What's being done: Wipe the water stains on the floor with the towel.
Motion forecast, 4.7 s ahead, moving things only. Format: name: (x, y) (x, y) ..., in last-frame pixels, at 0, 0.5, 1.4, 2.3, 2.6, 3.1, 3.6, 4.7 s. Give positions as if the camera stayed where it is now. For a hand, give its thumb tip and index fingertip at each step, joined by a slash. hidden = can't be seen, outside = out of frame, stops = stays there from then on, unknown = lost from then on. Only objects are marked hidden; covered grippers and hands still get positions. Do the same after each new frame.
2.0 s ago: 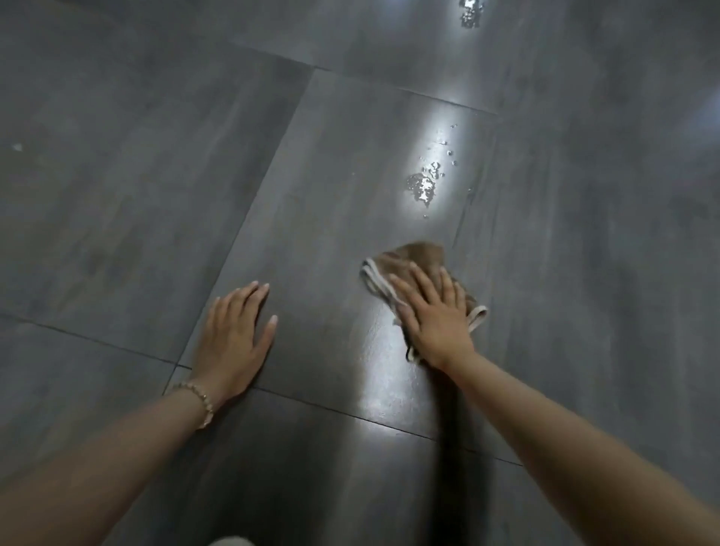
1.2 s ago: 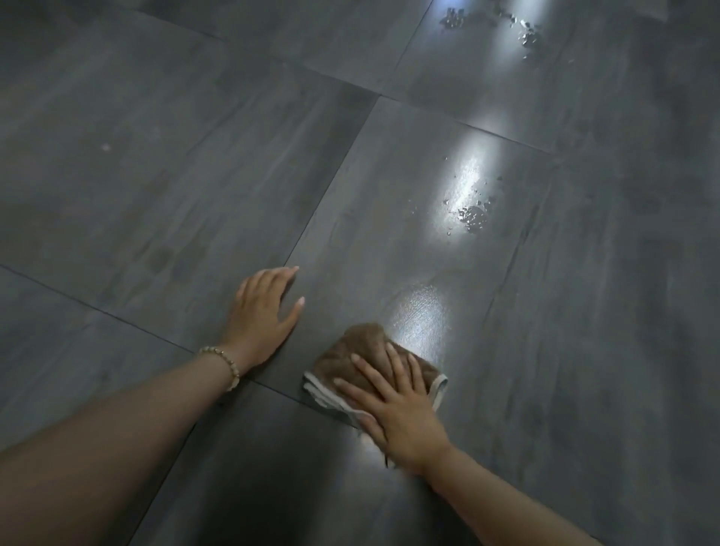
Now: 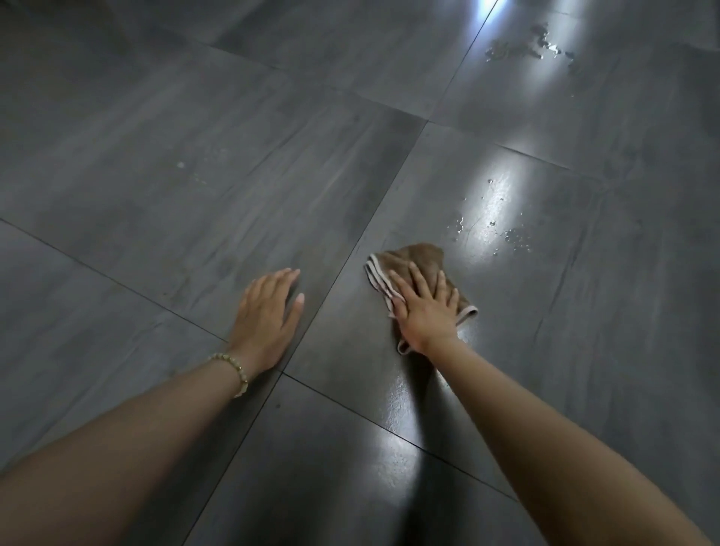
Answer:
brown towel with white trim: (419, 289) (401, 280) (469, 301) (680, 391) (628, 396) (605, 364) (534, 315) (610, 405)
left hand: (301, 293)/(297, 270) (298, 279)/(295, 258) (406, 280)/(395, 262) (554, 305)/(535, 279) (557, 308)/(537, 282) (529, 304)/(511, 280) (491, 282)/(474, 260) (527, 358)/(509, 316)
right hand: (394, 291)/(392, 268) (379, 286)/(376, 261) (443, 308)/(440, 285) (645, 370)/(661, 350) (598, 397)/(602, 366) (576, 373)/(577, 342) (506, 324)/(502, 297) (577, 412)/(586, 378)

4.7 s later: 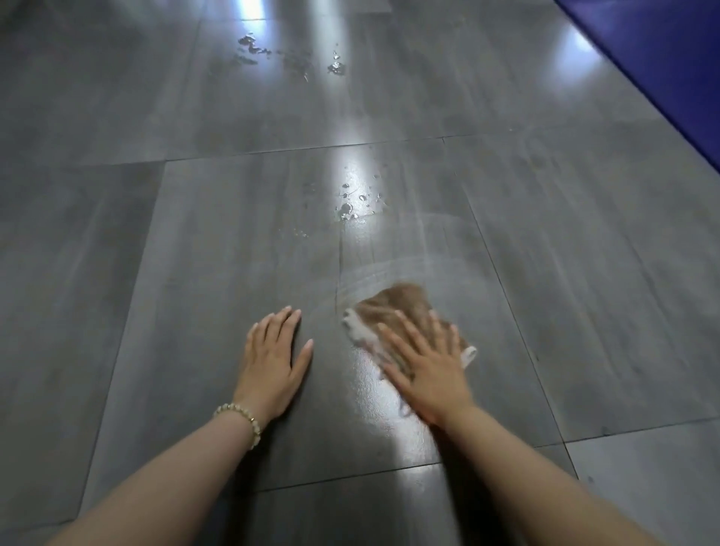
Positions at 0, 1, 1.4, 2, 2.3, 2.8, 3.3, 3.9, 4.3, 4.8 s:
brown towel with white trim: (407, 333) (379, 191) (377, 164) (396, 207) (397, 206) (298, 229) (280, 257) (409, 198) (354, 184) (298, 187)
left hand: (310, 342)/(296, 307) (212, 242)/(201, 219) (208, 233)/(206, 214) (278, 181)/(259, 166) (256, 222)/(237, 203) (241, 211)/(237, 207) (235, 211)/(232, 205) (290, 194)/(283, 190) (287, 180)/(270, 181) (277, 170)/(268, 169)
right hand: (383, 357)/(386, 321) (380, 196)/(372, 197) (375, 169)/(376, 161) (362, 216)/(369, 202) (370, 211)/(374, 188) (270, 246)/(267, 224) (263, 280)/(247, 259) (391, 201)/(388, 185) (340, 196)/(331, 182) (279, 205)/(268, 191)

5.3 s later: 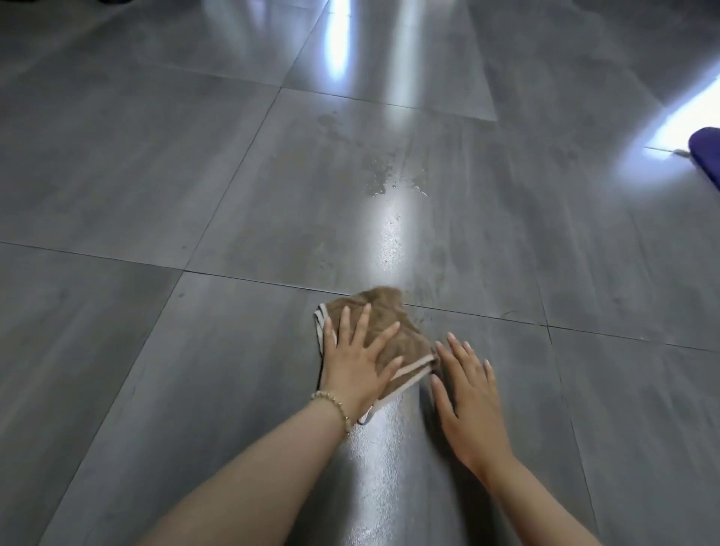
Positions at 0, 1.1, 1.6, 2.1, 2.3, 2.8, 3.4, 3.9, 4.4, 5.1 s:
brown towel with white trim: (375, 347) (187, 324) (302, 437) (253, 507) (127, 501) outside outside outside outside outside
left hand: (405, 358)/(397, 317) (215, 325)/(213, 293) (315, 465)/(330, 424) (269, 537)/(279, 480) (145, 517)/(155, 459) outside/(214, 515) outside outside/(93, 521) (200, 522)/(199, 472) (291, 467)/(290, 424)
right hand: (434, 376)/(432, 341) (372, 381)/(403, 349) (361, 379)/(379, 345) (269, 430)/(282, 388) (240, 447)/(251, 402) (206, 468)/(211, 427) outside outside outside outside

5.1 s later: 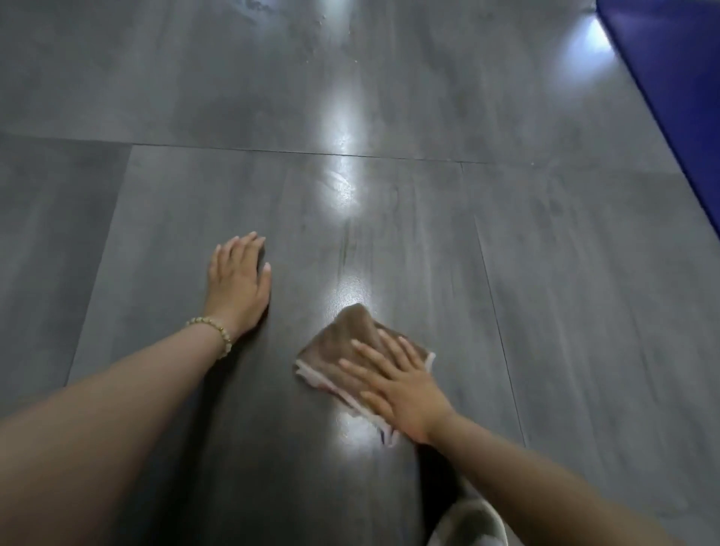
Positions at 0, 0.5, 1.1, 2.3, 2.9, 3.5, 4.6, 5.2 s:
brown towel with white trim: (362, 366) (334, 268) (262, 253) (268, 162) (330, 220) (474, 105) (261, 86) (287, 68)
left hand: (264, 264)/(258, 239) (247, 276)/(232, 251) (159, 235)/(141, 217) (123, 222)/(109, 205) (225, 213)/(209, 198) (258, 14)/outside (162, 28)/(155, 21) (113, 49)/(92, 32)
right hand: (361, 386)/(345, 354) (317, 282)/(319, 253) (232, 266)/(230, 244) (243, 159)/(243, 136) (313, 226)/(306, 212) (462, 95)/(453, 89) (243, 93)/(234, 71) (252, 50)/(267, 44)

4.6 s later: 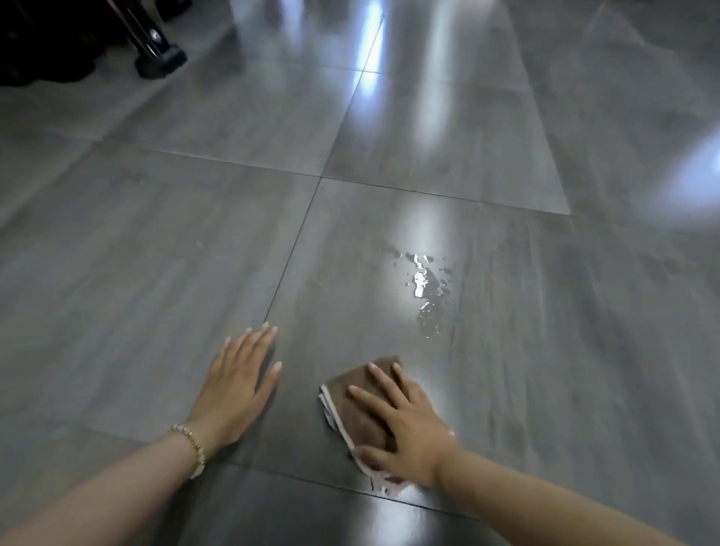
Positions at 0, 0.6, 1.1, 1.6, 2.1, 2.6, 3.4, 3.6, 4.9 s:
brown towel with white trim: (379, 420) (409, 356) (385, 362) (420, 394) (480, 450) (572, 509) (544, 406) (456, 396) (557, 346)
left hand: (276, 363)/(272, 322) (218, 365)/(204, 332) (226, 360)/(211, 327) (250, 409)/(239, 376) (336, 391)/(317, 361) (406, 405)/(385, 367) (377, 369)/(362, 347) (385, 365)/(365, 342) (333, 330)/(321, 310)
right hand: (355, 438)/(347, 386) (372, 336)/(387, 310) (347, 351)/(356, 320) (388, 404)/(384, 365) (449, 450)/(446, 408) (538, 481)/(547, 444) (510, 381)/(524, 356) (436, 407)/(428, 379) (528, 324)/(547, 304)

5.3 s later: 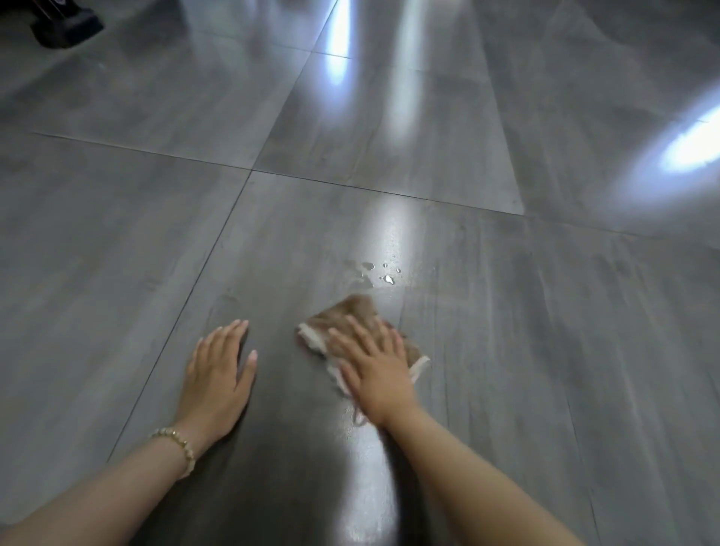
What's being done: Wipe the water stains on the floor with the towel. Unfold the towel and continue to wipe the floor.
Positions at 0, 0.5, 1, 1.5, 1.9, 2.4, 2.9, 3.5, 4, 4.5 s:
brown towel with white trim: (362, 348) (287, 376) (272, 349) (236, 345) (205, 365) (178, 433) (255, 410) (389, 373) (190, 410) (232, 415)
left hand: (255, 352)/(245, 326) (163, 376)/(156, 355) (122, 407)/(125, 379) (83, 415)/(87, 382) (39, 470)/(47, 426) (36, 492)/(43, 441) (103, 465)/(101, 417) (130, 426)/(125, 388) (108, 389)/(113, 375) (165, 373)/(153, 339)
right hand: (339, 358)/(335, 329) (268, 399)/(259, 374) (239, 350)/(239, 323) (195, 349)/(204, 315) (156, 368)/(164, 340) (125, 451)/(136, 408) (210, 411)/(225, 373) (358, 360)/(376, 334) (200, 396)/(173, 390) (290, 365)/(243, 373)

